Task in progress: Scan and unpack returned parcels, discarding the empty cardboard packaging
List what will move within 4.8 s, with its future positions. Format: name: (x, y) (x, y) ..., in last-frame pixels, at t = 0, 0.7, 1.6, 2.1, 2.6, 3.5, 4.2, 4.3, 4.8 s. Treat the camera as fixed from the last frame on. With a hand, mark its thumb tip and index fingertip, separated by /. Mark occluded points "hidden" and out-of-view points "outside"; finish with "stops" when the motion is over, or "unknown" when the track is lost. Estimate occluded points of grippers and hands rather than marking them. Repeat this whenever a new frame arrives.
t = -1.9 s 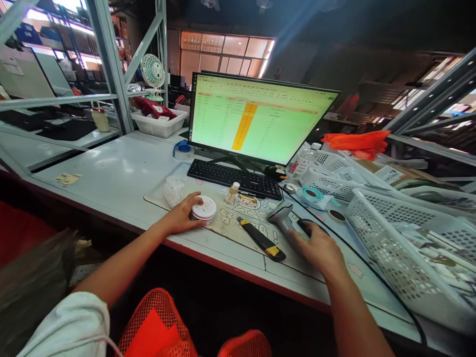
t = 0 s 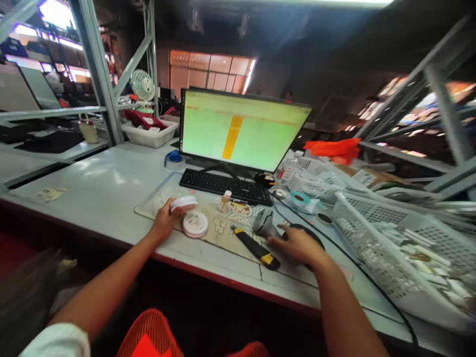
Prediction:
white round cosmetic compact: (184, 204) (196, 211) (178, 206) stops
gray barcode scanner: (266, 225) (277, 237) (277, 237) (277, 237) (277, 237) (277, 237) (277, 237) (277, 237) (267, 224)
small beige bottle with white cap: (225, 200) (225, 200) (225, 200) (225, 200) (225, 200) (225, 200) (225, 200) (227, 201) (210, 202)
left hand: (182, 205)/(181, 205) (186, 219)/(194, 209) (172, 213)/(173, 199) (256, 231)/(258, 231) (254, 203)/(256, 199) (261, 208)/(265, 199) (236, 196)/(230, 185) (230, 197)/(226, 195) (207, 195)/(208, 192)
right hand: (271, 237)/(278, 227) (301, 227)/(301, 219) (304, 235)/(303, 226) (307, 237)/(305, 227) (306, 237)/(303, 226) (306, 238)/(302, 226) (301, 237)/(298, 227) (303, 235)/(302, 225) (271, 237)/(273, 229)

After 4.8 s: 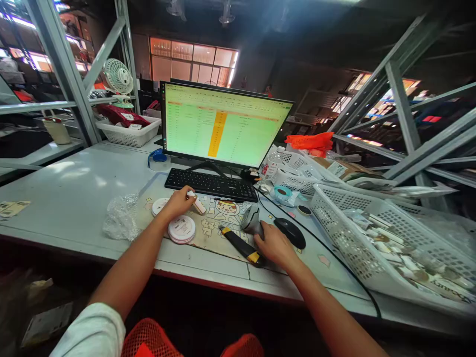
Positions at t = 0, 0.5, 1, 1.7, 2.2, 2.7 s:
gray barcode scanner: (252, 222) (222, 214) (233, 213) (235, 217) stops
left hand: (193, 197)/(194, 193) (196, 195)/(192, 197) (195, 191)/(191, 193) (199, 195)/(194, 194) (201, 212)/(199, 203) (171, 205)/(169, 195)
right hand: (257, 233)/(258, 225) (228, 227)/(230, 226) (240, 224)/(245, 223) (232, 197)/(229, 196) (198, 204)/(196, 202) (335, 207)/(336, 212)

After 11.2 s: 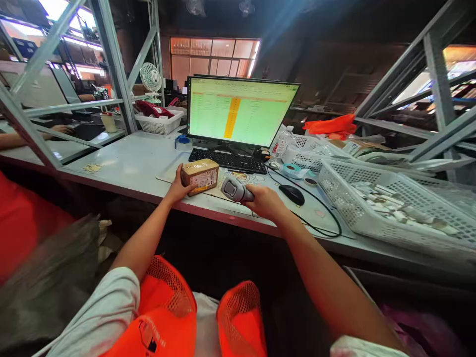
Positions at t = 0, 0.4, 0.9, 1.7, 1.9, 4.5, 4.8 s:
gray barcode scanner: (237, 190) (237, 184) (264, 183) (269, 180) stops
small taped cardboard box: (200, 177) (200, 175) (201, 176) (201, 174) (202, 173) (200, 176) (191, 169)
black and yellow utility knife: (248, 198) (248, 198) (248, 198) (248, 198) (248, 198) (241, 194) (240, 184)
left hand: (196, 185)/(181, 163) (197, 185)/(182, 163) (198, 186)/(183, 164) (198, 183)/(181, 164) (198, 184)/(181, 164) (198, 187)/(182, 168) (189, 183)/(193, 163)
right hand: (242, 200)/(243, 194) (241, 195)/(245, 190) (262, 171)/(268, 166) (243, 171)/(247, 167) (243, 171)/(248, 167) (243, 192)/(244, 184) (237, 184)/(235, 178)

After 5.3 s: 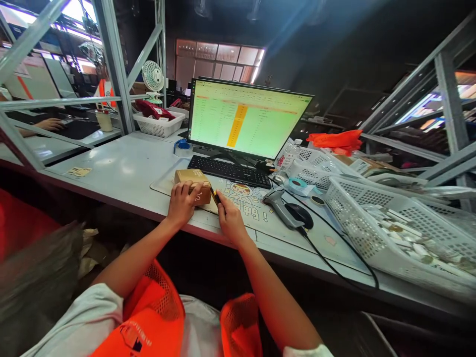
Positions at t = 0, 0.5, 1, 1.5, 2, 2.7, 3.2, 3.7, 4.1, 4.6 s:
small taped cardboard box: (193, 186) (191, 185) (190, 185) (186, 185) (181, 182) (210, 199) (211, 200) (211, 202) (209, 204) (213, 202)
black and yellow utility knife: (218, 200) (216, 200) (211, 200) (206, 198) (205, 196) (252, 207) (256, 216) (236, 178) (201, 187) (238, 191)
left hand: (192, 199)/(202, 183) (189, 201)/(192, 183) (190, 201)/(191, 183) (188, 199)/(185, 182) (186, 196)/(171, 179) (201, 212)/(197, 182) stops
right hand: (219, 205)/(214, 191) (218, 206)/(214, 192) (213, 206)/(210, 191) (210, 207)/(207, 191) (209, 206)/(206, 191) (241, 192)/(241, 193) (238, 201)/(242, 209) (232, 183)/(233, 184) (203, 189)/(205, 190) (242, 195)/(242, 194)

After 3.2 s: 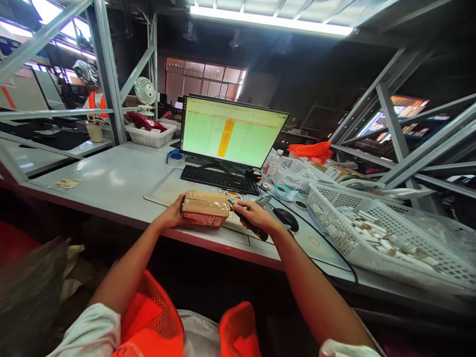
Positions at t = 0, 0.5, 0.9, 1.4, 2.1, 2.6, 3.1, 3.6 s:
black and yellow utility knife: (248, 221) (228, 187) (196, 196) (230, 199) (239, 218) stops
left hand: (195, 223)/(191, 194) (195, 223)/(192, 194) (193, 223)/(192, 196) (194, 221)/(192, 194) (212, 214)/(209, 208) (212, 212)/(208, 208) (209, 206)/(214, 201) (201, 197)/(209, 205)
right hand: (231, 208)/(235, 216) (225, 191)/(225, 192) (198, 198)/(200, 198) (234, 202)/(234, 201) (224, 196)/(221, 192) (208, 183)/(211, 189) (207, 183)/(211, 194) (224, 180)/(215, 179)

